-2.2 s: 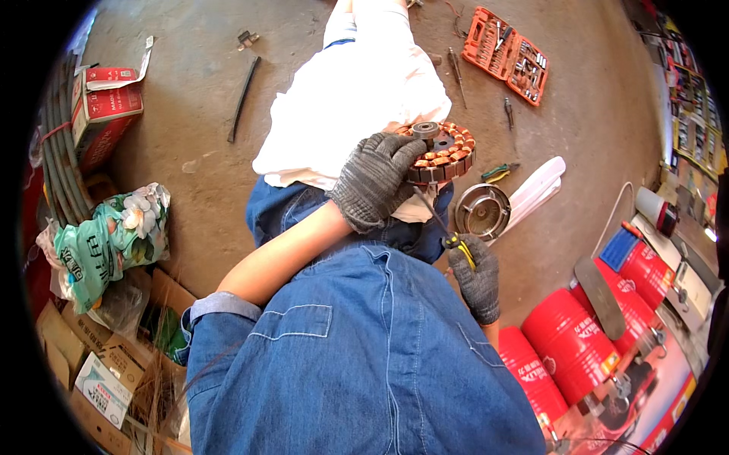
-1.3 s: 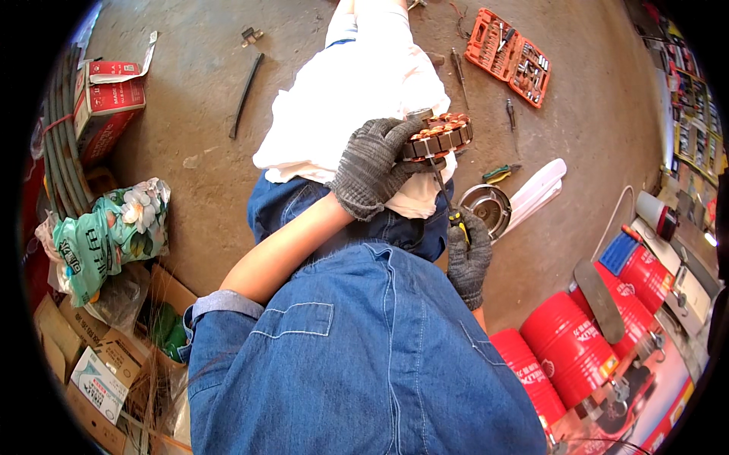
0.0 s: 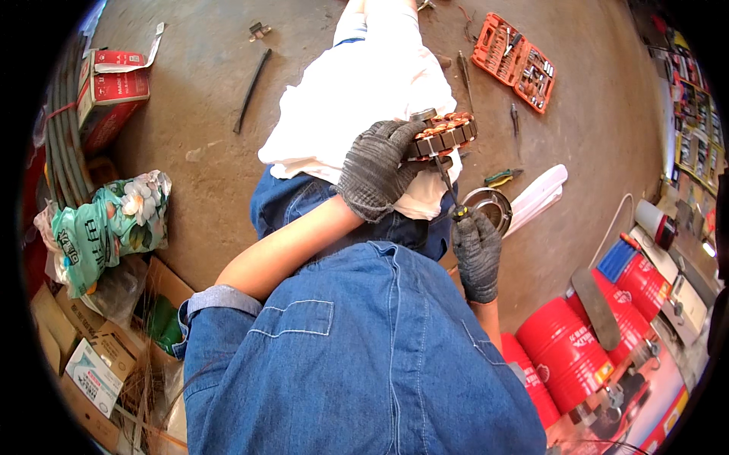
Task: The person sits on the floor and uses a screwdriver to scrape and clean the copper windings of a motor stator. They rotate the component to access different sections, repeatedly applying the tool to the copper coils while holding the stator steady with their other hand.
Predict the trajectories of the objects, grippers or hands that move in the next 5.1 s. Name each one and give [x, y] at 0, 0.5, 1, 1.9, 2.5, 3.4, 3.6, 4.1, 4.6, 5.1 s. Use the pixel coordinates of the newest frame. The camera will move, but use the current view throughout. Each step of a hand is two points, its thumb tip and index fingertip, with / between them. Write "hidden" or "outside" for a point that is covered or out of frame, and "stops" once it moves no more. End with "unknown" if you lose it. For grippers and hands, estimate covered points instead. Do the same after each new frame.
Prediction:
motor stator with copper windings: [439, 136] [433, 131] [438, 134] [439, 138] [433, 125] [433, 123] [432, 122] [440, 127] [443, 135] [447, 142]
yellow and black screwdriver: [459, 212] [458, 209] [466, 216] [481, 226] [451, 202] [451, 201] [453, 196] [465, 218] [472, 223] [479, 233]
left hand: [420, 163]/[423, 126] [414, 158]/[414, 122] [427, 164]/[421, 122] [430, 168]/[428, 122] [416, 155]/[414, 114] [416, 154]/[414, 112] [414, 152]/[412, 112] [422, 153]/[424, 111] [439, 162]/[438, 115] [447, 172]/[451, 135]
right hand: [462, 219]/[455, 215] [452, 220]/[460, 207] [461, 232]/[474, 217] [482, 241]/[483, 222] [449, 217]/[455, 195] [449, 211]/[457, 192] [450, 209]/[451, 192] [462, 230]/[469, 208] [476, 241]/[478, 209] [484, 245]/[483, 221]

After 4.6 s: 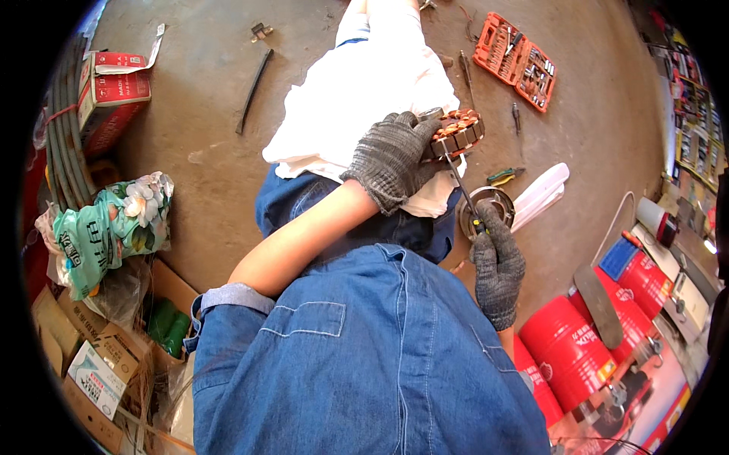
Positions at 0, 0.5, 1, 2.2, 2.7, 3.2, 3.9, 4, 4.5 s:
yellow and black screwdriver: [477, 222] [484, 231] [487, 232] [476, 230] [478, 216] [476, 230] [471, 221] [466, 221] [470, 230]
left hand: [444, 162]/[443, 115] [451, 171]/[455, 134] [465, 173]/[454, 145] [458, 171]/[452, 139] [453, 166]/[454, 131] [449, 170]/[455, 136] stops
right hand: [482, 239]/[484, 208] [489, 244]/[488, 220] [487, 243]/[494, 222] [472, 238]/[480, 219] [477, 226]/[483, 208] [477, 237]/[479, 220] [468, 229]/[477, 211] [464, 228]/[474, 210] [469, 237]/[475, 218]

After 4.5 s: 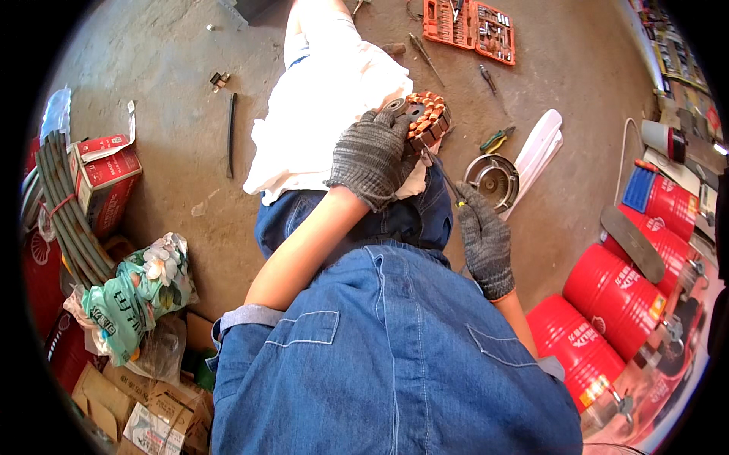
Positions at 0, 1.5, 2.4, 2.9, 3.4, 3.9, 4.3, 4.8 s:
yellow and black screwdriver: [460, 201] [460, 203] [462, 206] [467, 194] [465, 205] [497, 177] [471, 188] [457, 201]
left hand: [416, 148]/[411, 112] [415, 152]/[413, 120] [420, 154]/[413, 123] [422, 151]/[410, 121] [418, 158]/[414, 135] [425, 156]/[417, 120] [408, 164]/[404, 131] [403, 167]/[405, 129]
right hand: [461, 208]/[462, 188] [461, 211]/[463, 191] [465, 211]/[464, 193] [466, 211]/[470, 193] [465, 229]/[460, 194] [519, 196]/[522, 179] [491, 207]/[497, 187] [456, 236]/[465, 206]

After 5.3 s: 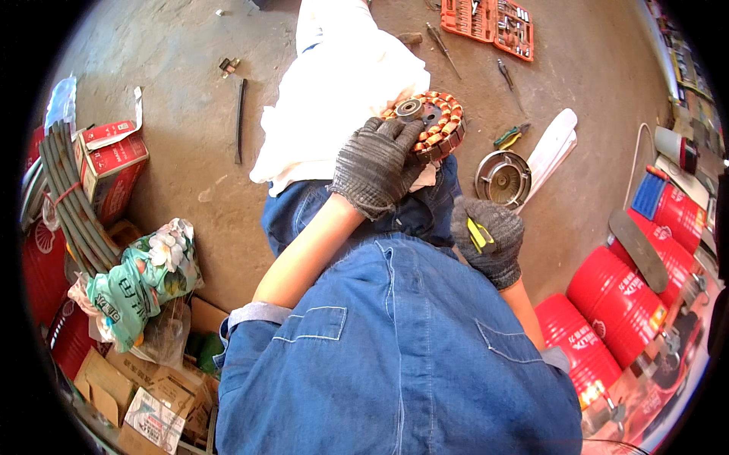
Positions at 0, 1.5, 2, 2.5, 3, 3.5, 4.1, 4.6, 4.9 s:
yellow and black screwdriver: [469, 222] [486, 175] [481, 168] [480, 170] [483, 172] [485, 174] [480, 184] [480, 189] [482, 191]
left hand: [418, 160]/[423, 123] [403, 153]/[406, 112] [398, 154]/[400, 111] [399, 154]/[401, 112] [402, 156]/[403, 115] [401, 156]/[408, 111] [423, 160]/[407, 110] [422, 166]/[407, 112] [422, 168]/[409, 119]
right hand: [460, 221]/[463, 206] [493, 160]/[482, 166] [493, 153]/[474, 158] [490, 155]/[474, 160] [491, 157]/[476, 161] [495, 160]/[479, 163] [493, 171]/[471, 172] stops

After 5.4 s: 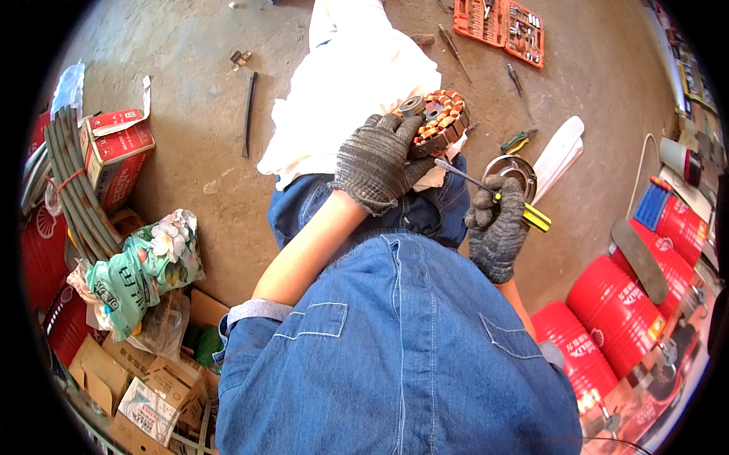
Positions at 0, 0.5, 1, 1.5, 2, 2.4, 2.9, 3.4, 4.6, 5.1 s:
yellow and black screwdriver: [497, 196] [495, 192] [493, 189] [495, 184] [480, 166] [490, 162] [481, 168] [468, 143] [509, 157] [488, 191]
left hand: [429, 159]/[421, 116] [435, 164]/[423, 114] [441, 166]/[423, 109] [441, 169]/[430, 122] [443, 172]/[433, 124] [442, 173]/[435, 123] [441, 169]/[436, 125] [439, 173]/[431, 127] [440, 177]/[432, 126] [439, 179]/[434, 125]
right hand: [512, 182]/[492, 181] [507, 178]/[489, 177] [507, 174]/[486, 175] [494, 173]/[488, 169] [477, 161]/[471, 158] [479, 162]/[477, 155] [465, 171]/[466, 161] [458, 136]/[458, 143] [493, 144]/[491, 156] [463, 186]/[468, 187]

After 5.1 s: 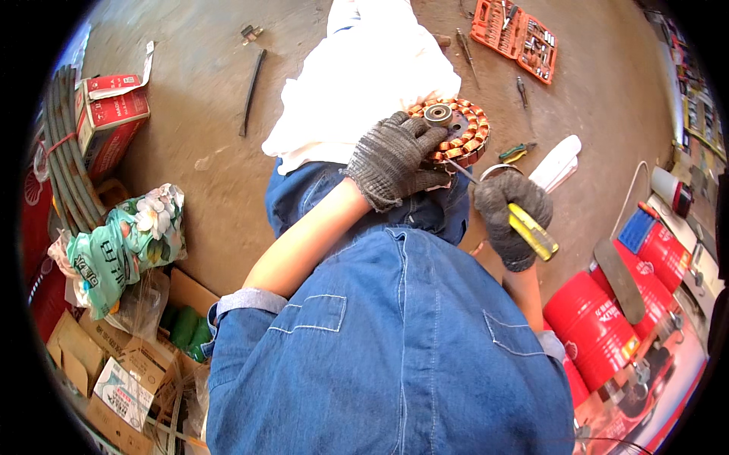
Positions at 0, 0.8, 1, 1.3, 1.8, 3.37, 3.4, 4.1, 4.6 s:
motor stator with copper windings: [448, 131] [448, 131] [448, 131] [449, 129] [448, 121] [436, 92] [438, 93] [438, 120] [437, 124]
yellow and black screwdriver: [499, 200] [507, 199] [505, 198] [496, 190] [494, 186] [467, 164] [469, 166] [472, 100] [471, 106]
left hand: [448, 181]/[450, 128] [448, 180]/[447, 128] [446, 178]/[446, 128] [444, 171]/[445, 124] [443, 157]/[441, 109] [429, 121]/[418, 84] [430, 122]/[420, 84] [431, 145]/[430, 116] [440, 142]/[436, 123]
right hand: [476, 193]/[480, 194] [518, 182]/[504, 187] [517, 181]/[500, 187] [507, 174]/[494, 183] [506, 172]/[490, 176] [462, 172]/[449, 158] [464, 173]/[451, 159] [458, 96]/[457, 87] [453, 105]/[456, 94]

